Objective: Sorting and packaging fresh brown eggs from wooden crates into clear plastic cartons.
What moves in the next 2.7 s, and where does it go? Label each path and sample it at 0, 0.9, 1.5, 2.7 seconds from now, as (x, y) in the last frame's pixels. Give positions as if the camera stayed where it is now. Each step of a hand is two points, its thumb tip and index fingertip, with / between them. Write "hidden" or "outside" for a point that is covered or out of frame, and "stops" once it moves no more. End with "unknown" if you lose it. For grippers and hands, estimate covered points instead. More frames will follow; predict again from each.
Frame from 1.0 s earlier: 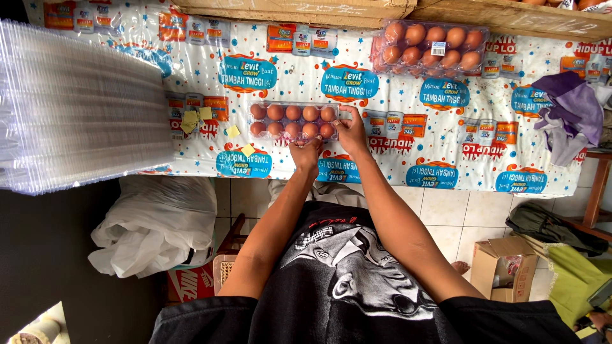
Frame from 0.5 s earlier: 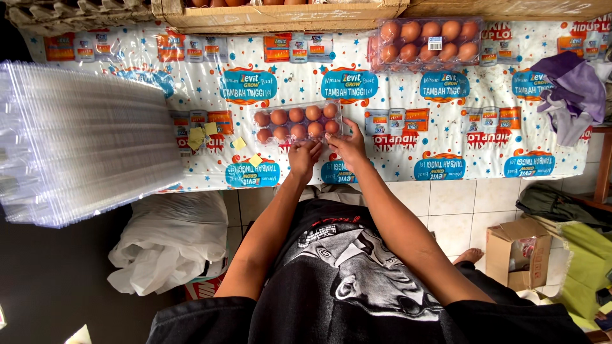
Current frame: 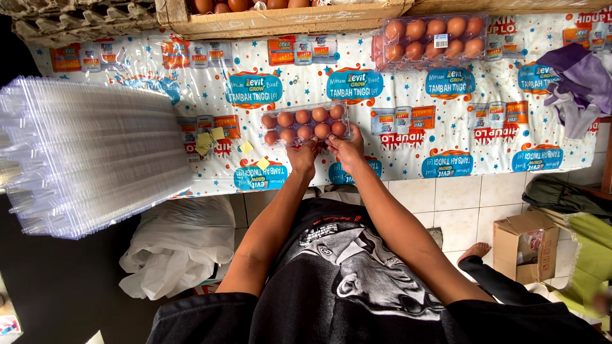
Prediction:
left hand: (318, 135)/(306, 131) (298, 136)/(280, 138) (280, 140)/(266, 141) (257, 126)/(254, 116)
right hand: (329, 135)/(344, 121) (309, 135)/(313, 139) (291, 140)/(296, 144) (269, 141)/(265, 131)

